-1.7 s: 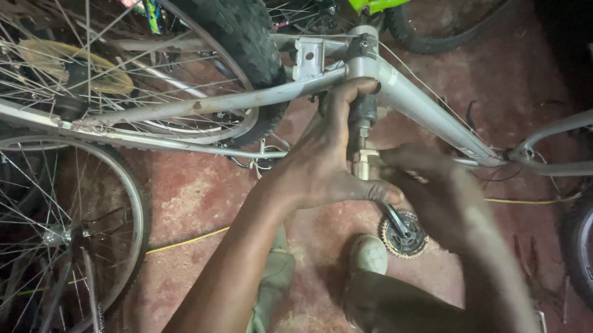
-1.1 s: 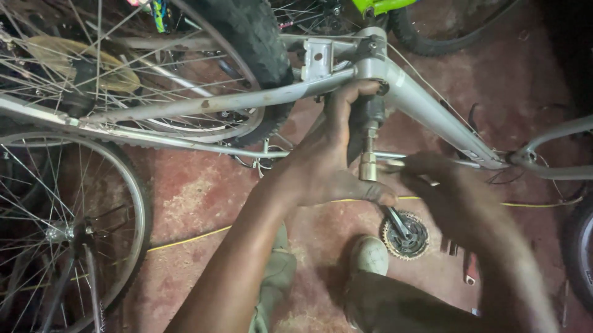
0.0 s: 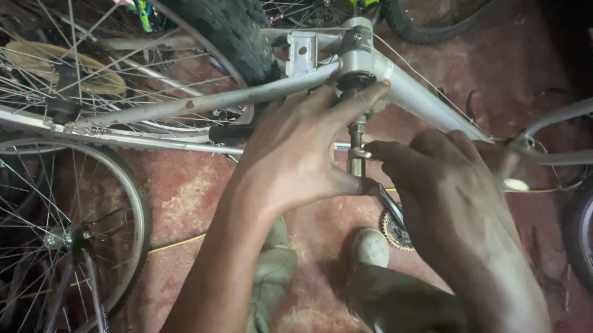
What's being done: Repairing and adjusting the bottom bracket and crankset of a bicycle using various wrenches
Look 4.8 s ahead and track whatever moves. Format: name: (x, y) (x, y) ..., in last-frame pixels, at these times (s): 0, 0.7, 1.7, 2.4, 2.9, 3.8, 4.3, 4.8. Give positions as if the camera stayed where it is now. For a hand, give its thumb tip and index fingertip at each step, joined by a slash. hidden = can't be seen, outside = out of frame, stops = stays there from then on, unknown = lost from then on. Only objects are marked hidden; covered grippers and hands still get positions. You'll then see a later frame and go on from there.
silver open-ended wrench: (435, 168) (383, 155) (432, 154) (498, 139) (431, 155) (467, 152) (442, 161) (379, 147)
black crank arm: (278, 125) (295, 120) (278, 125) (298, 122) (284, 126) (287, 125) (288, 123) (293, 126)
left hand: (359, 193)/(384, 79) (362, 209)/(380, 72) (348, 190)/(337, 100) (358, 193)/(344, 101) (353, 191)/(344, 103) (355, 193)/(347, 110) (350, 189)/(345, 106) (349, 190)/(345, 107)
right hand: (390, 172)/(373, 154) (384, 170)/(384, 176) (382, 170)/(368, 159) (454, 132)/(460, 117) (383, 169)/(372, 158) (416, 160)/(412, 144) (383, 168)/(373, 157) (371, 168)/(353, 152)

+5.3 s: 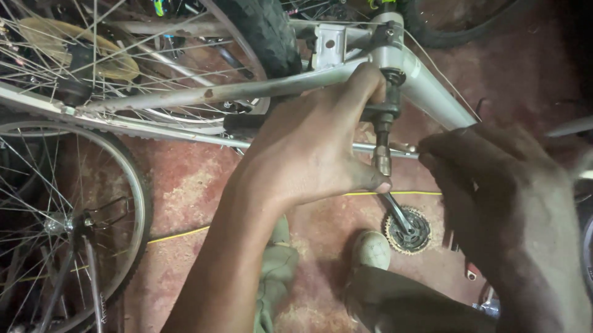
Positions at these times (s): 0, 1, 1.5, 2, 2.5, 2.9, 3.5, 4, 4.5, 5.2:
silver open-ended wrench: (486, 161) (363, 156) (314, 143) (505, 164) (426, 158) (478, 157) (513, 143) (495, 147) (407, 153) (426, 155)
black crank arm: (301, 119) (354, 136) (356, 132) (360, 130) (364, 126) (365, 125) (361, 120) (367, 121) (367, 122) (362, 124)
left hand: (369, 193)/(371, 97) (345, 181)/(339, 122) (290, 169)/(304, 128) (462, 165)/(496, 134) (387, 180)/(376, 186) (400, 169)/(384, 171) (371, 166)/(380, 160) (380, 172)/(383, 171) (385, 191)/(409, 148) (382, 197)/(381, 172)
right hand: (435, 162)/(430, 148) (364, 170)/(358, 156) (350, 185)/(337, 167) (478, 148)/(469, 126) (464, 139)/(464, 141) (505, 132)/(485, 128) (592, 124)/(546, 137) (523, 143)/(496, 136) (426, 143)/(413, 142) (448, 135)/(459, 150)

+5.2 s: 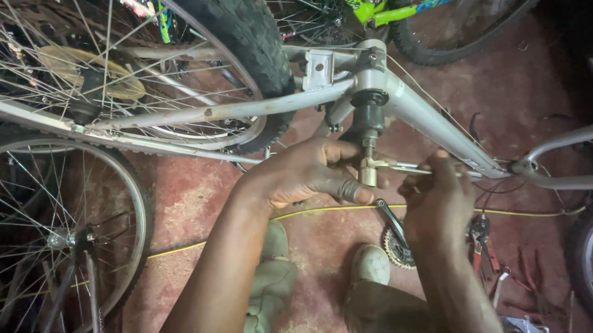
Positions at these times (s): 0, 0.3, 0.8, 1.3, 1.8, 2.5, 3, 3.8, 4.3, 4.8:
silver open-ended wrench: (417, 169) (378, 173) (314, 155) (337, 117) (337, 135) (334, 134) (336, 136) (480, 163) (499, 188) (469, 162)
metal crank puller tool: (369, 161) (374, 166) (373, 162) (377, 161) (370, 160) (374, 157) (375, 160) (385, 188) (376, 173) (376, 171)
black crank arm: (352, 139) (354, 145) (346, 150) (351, 152) (355, 143) (356, 142) (356, 141) (363, 138) (367, 136) (360, 144)
left hand: (369, 205)/(370, 183) (346, 218)/(371, 171) (312, 165)/(305, 164) (359, 142)/(332, 151) (337, 157)/(323, 164) (338, 159)/(331, 157) (338, 156)/(337, 154) (390, 156)/(383, 166) (359, 167)/(363, 161) (379, 168)/(375, 186)
right hand: (437, 150)/(448, 164) (395, 171)/(386, 181) (336, 187)/(324, 181) (360, 180)/(387, 209) (383, 170)/(345, 192) (373, 179)/(358, 209) (389, 164)/(379, 203) (538, 196)/(538, 179) (552, 215)/(515, 179) (532, 168)/(510, 150)

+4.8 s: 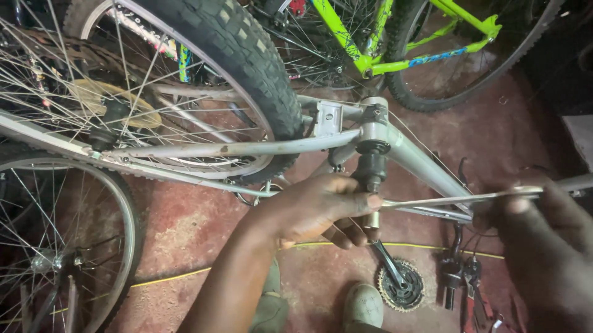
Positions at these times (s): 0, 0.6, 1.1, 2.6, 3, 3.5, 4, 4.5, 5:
silver open-ended wrench: (459, 199) (357, 209) (328, 202) (455, 205) (439, 214) stops
left hand: (374, 203)/(371, 219) (338, 230)/(350, 216) (315, 215)/(322, 203) (377, 221)/(383, 236) (368, 214)/(378, 227) (377, 220)/(377, 232) (378, 219)/(375, 226) (391, 224)/(381, 232) (380, 214)/(374, 229)
right hand: (515, 206)/(494, 189) (338, 238)/(338, 227) (302, 258)/(292, 237) (467, 230)/(454, 209) (470, 236)/(447, 212) (466, 236)/(444, 211) (464, 239)/(442, 210) (464, 234)/(444, 208) (470, 240)/(445, 209)

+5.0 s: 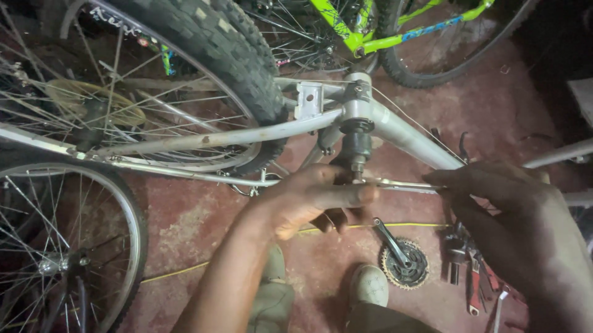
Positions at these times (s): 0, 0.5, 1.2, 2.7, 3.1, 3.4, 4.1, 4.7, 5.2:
silver open-ended wrench: (428, 187) (427, 186) (427, 189) (427, 187) (424, 189) (413, 187) (395, 189) (403, 185) (449, 183)
black crank arm: (342, 165) (344, 168) (340, 168) (341, 164) (340, 170) (295, 163) (314, 165) (311, 166) (300, 151)
left hand: (368, 192)/(365, 209) (358, 194)/(367, 207) (368, 199)/(358, 208) (361, 204)/(358, 207) (368, 221)/(355, 173) (318, 170)/(322, 141) (328, 179)/(333, 148) (322, 181)/(322, 165) (308, 162)/(337, 141)
right hand: (462, 212)/(436, 182) (454, 207)/(432, 178) (460, 207)/(430, 179) (453, 203)/(433, 177) (459, 199)/(435, 181) (455, 209)/(423, 188) (391, 206)/(384, 201) (408, 198)/(408, 183) (420, 189)/(424, 174)

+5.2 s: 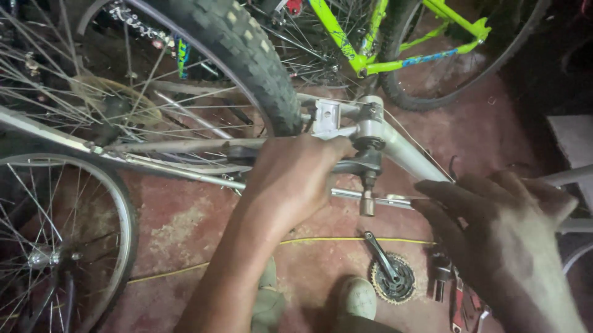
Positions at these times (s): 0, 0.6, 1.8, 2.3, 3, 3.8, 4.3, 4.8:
silver open-ended wrench: (445, 201) (445, 183) (421, 183) (402, 182) (407, 192) (393, 188) (417, 185) (406, 211)
metal crank puller tool: (368, 194) (377, 189) (375, 190) (363, 185) (368, 191) (359, 177) (356, 201) (370, 208)
black crank arm: (306, 162) (318, 154) (321, 166) (314, 163) (318, 169) (318, 157) (354, 173) (367, 181)
left hand: (313, 173)/(342, 155) (327, 162)/(347, 150) (320, 173)/(319, 168) (320, 183)/(314, 169) (322, 188)/(307, 177) (318, 176)/(308, 163) (335, 169)/(334, 167) (348, 176)/(337, 176)
right hand: (418, 205)/(422, 191) (467, 214)/(430, 178) (440, 196)/(454, 207) (421, 194)/(435, 197) (425, 206)/(437, 223) (403, 204)/(399, 202) (428, 211)/(440, 209) (426, 229)/(428, 219)

